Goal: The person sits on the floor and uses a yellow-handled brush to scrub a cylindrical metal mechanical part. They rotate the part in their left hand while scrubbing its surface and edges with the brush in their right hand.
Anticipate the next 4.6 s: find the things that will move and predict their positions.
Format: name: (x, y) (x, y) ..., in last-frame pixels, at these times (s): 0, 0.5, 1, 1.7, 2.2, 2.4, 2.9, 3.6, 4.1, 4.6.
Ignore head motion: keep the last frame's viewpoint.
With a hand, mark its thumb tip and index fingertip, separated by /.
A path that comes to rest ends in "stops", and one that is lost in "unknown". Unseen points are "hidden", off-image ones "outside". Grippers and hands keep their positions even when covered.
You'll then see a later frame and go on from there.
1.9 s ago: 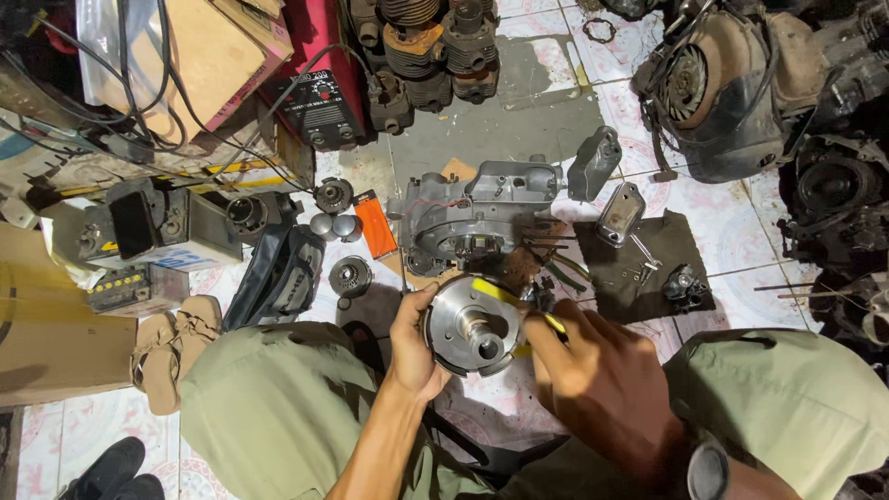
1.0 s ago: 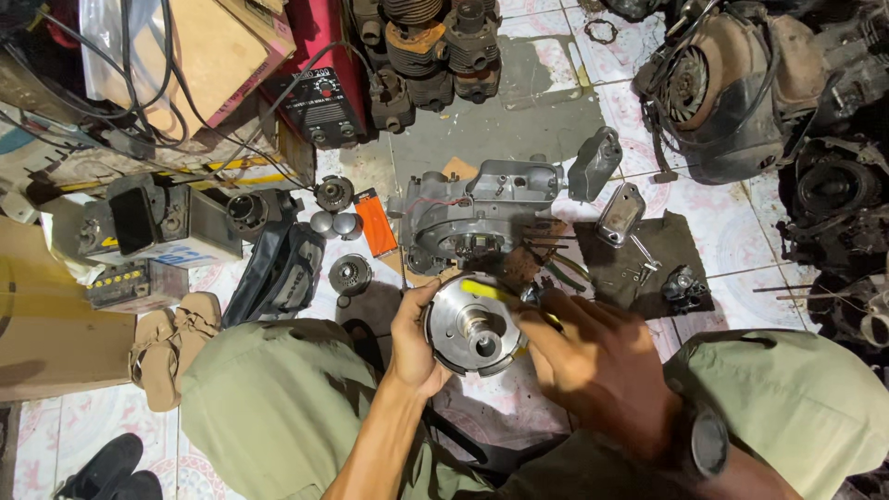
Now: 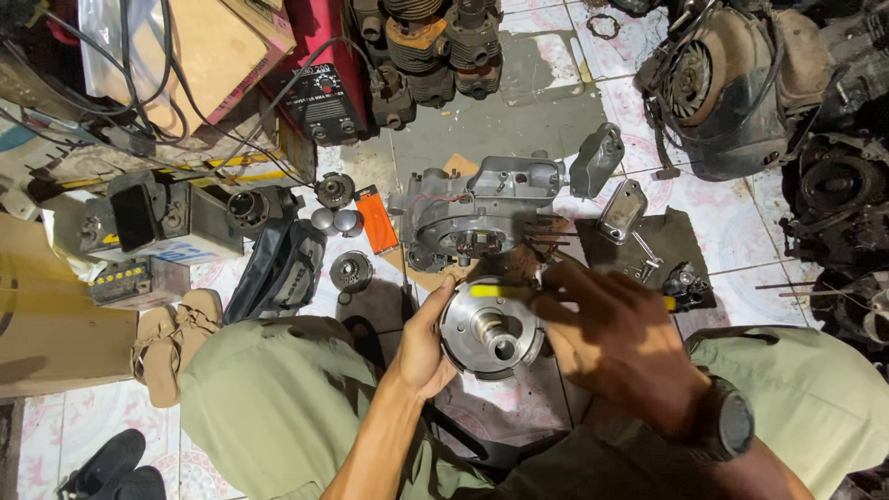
yellow-handled brush: (520, 293) (518, 293) (507, 300) (501, 309) (496, 308) (506, 297) (489, 316) (500, 309) (495, 310) (505, 302)
left hand: (452, 286)/(499, 290) (444, 299)/(488, 300) (449, 293)/(492, 295) (452, 298)/(495, 300) (457, 290)/(492, 300) (459, 290)/(493, 300) (452, 300)/(494, 306) (454, 300)/(492, 310) (454, 299)/(495, 311) (458, 303)/(502, 317)
right hand: (549, 317)/(540, 320) (574, 350)/(532, 310) (524, 322)/(532, 302) (535, 340)/(502, 319) (532, 328)/(521, 342) (543, 319)/(531, 328) (524, 331)/(494, 322) (537, 320)/(501, 311) (535, 329)/(497, 316) (570, 339)/(520, 310)

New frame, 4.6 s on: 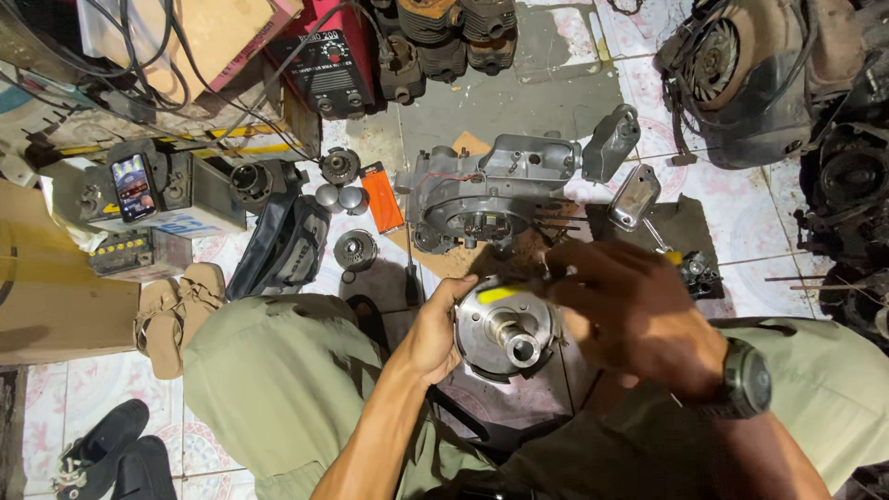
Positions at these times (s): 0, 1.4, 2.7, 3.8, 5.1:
round metal part with shaft: (504, 328) (507, 345) (497, 303) stops
yellow-handled brush: (522, 287) (511, 327) (520, 279) (533, 284) (537, 272)
left hand: (471, 287)/(515, 302) (484, 292)/(518, 313) (449, 263)/(509, 260) (448, 259)/(506, 273) (455, 261)/(518, 273)
right hand: (589, 327)/(539, 296) (540, 362)/(515, 327) (544, 307)/(531, 289) (538, 302)/(522, 287) (545, 279)/(541, 281)

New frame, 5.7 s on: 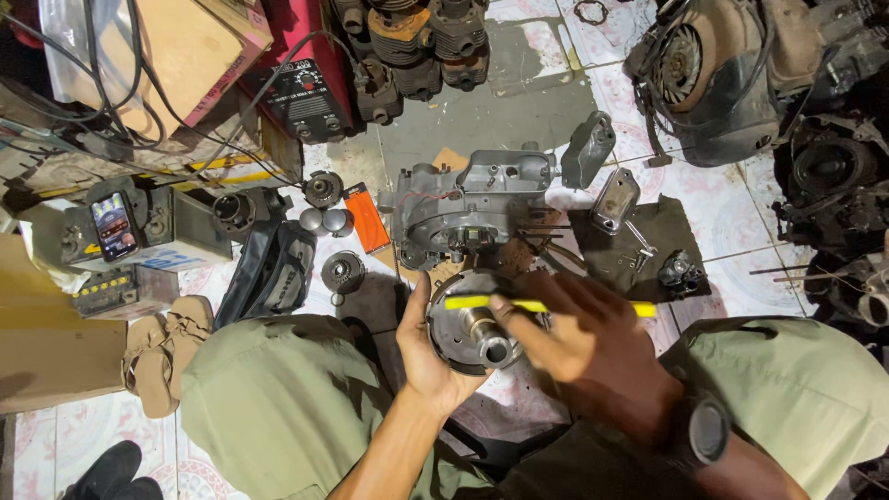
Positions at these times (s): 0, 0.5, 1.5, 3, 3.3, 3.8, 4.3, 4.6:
round metal part with shaft: (475, 324) (477, 322) (477, 321) (494, 332) (499, 337) stops
left hand: (423, 281)/(487, 289) (422, 282)/(493, 286) (423, 279)/(492, 287) (442, 279)/(513, 292) (449, 281)/(519, 306) (451, 283)/(513, 306) (451, 282)/(506, 315) (451, 283)/(507, 306)
right hand: (523, 326)/(494, 296) (560, 329)/(530, 322) (547, 317)/(505, 300) (570, 365)/(521, 310) (559, 320)/(514, 303) (546, 326)/(509, 321) (553, 318)/(512, 317) (554, 320)/(509, 317)

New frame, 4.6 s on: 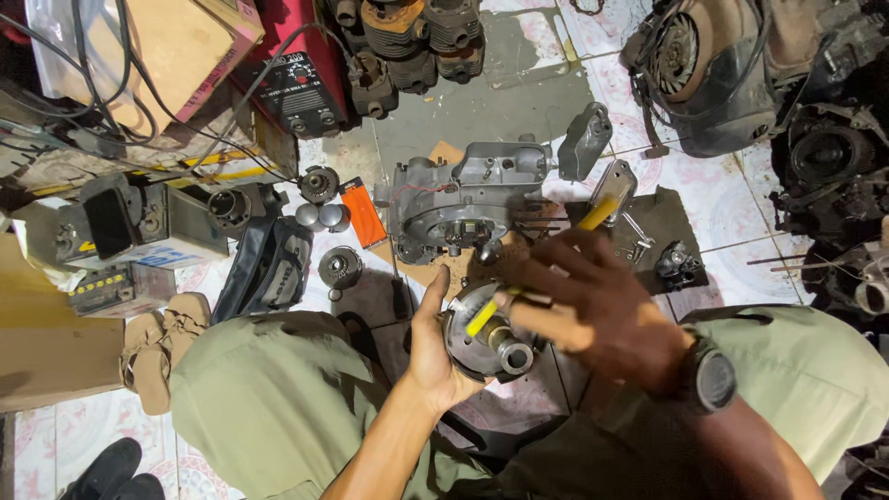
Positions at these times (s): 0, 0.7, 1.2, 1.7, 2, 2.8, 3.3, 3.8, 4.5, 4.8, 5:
round metal part with shaft: (495, 332) (491, 334) (494, 333) (490, 333) (486, 329) (483, 314) (478, 314) (473, 313) (475, 318) (478, 318) (481, 322)
yellow-handled brush: (497, 304) (495, 309) (495, 299) (501, 302) (500, 301) (502, 280) (500, 288) (507, 286) (510, 289) (510, 293) (504, 300)
left hand: (447, 275)/(503, 298) (447, 274)/(503, 297) (444, 274)/(503, 304) (444, 275)/(506, 301) (443, 275)/(501, 298) (436, 281)/(492, 274) (431, 285)/(483, 278) (425, 279)/(486, 279) (429, 277)/(494, 283) (440, 278)/(500, 286) (442, 281)/(502, 289)
right hand: (550, 311)/(504, 308) (520, 323)/(489, 323) (553, 310)/(503, 304) (528, 319)/(491, 310) (543, 339)/(490, 309) (566, 358)/(513, 279) (551, 314)/(513, 290) (534, 297)/(519, 289) (544, 305)/(550, 309) (556, 340)/(522, 297) (528, 344)/(511, 310)

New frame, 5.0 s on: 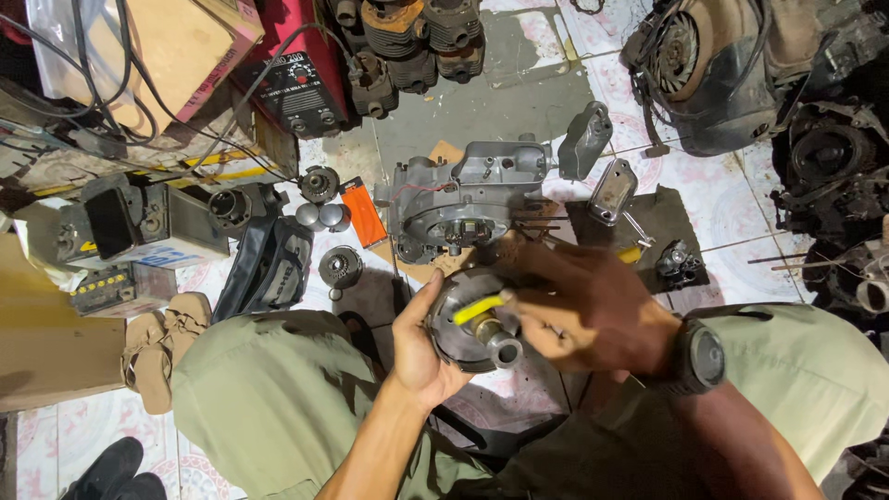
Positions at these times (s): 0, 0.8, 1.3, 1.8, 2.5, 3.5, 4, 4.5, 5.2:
yellow-handled brush: (500, 300) (500, 289) (487, 303) (500, 284) (490, 293) (488, 293) (499, 282) (489, 300) (496, 297)
right hand: (524, 344)/(507, 309) (515, 309)/(523, 316) (540, 353)/(521, 307) (525, 298)/(530, 313) (508, 325)/(520, 325) (515, 313)/(519, 328) (524, 300)/(522, 311) (512, 308)/(510, 322) (523, 308)/(513, 317)

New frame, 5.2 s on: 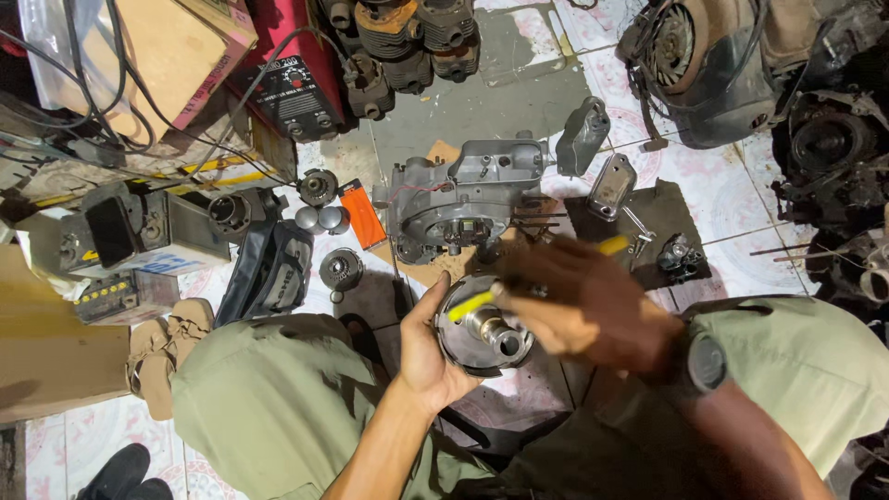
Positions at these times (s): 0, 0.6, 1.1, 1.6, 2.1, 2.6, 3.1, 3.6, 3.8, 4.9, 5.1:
right hand: (519, 308)/(510, 317) (503, 316)/(493, 320) (505, 324)/(506, 322) (504, 333)/(490, 319) (520, 302)/(514, 312) (524, 337)/(523, 316) (520, 328)/(526, 304) (511, 318)/(506, 331) (526, 305)/(529, 314) (500, 314)/(509, 331) (515, 318)/(520, 332)

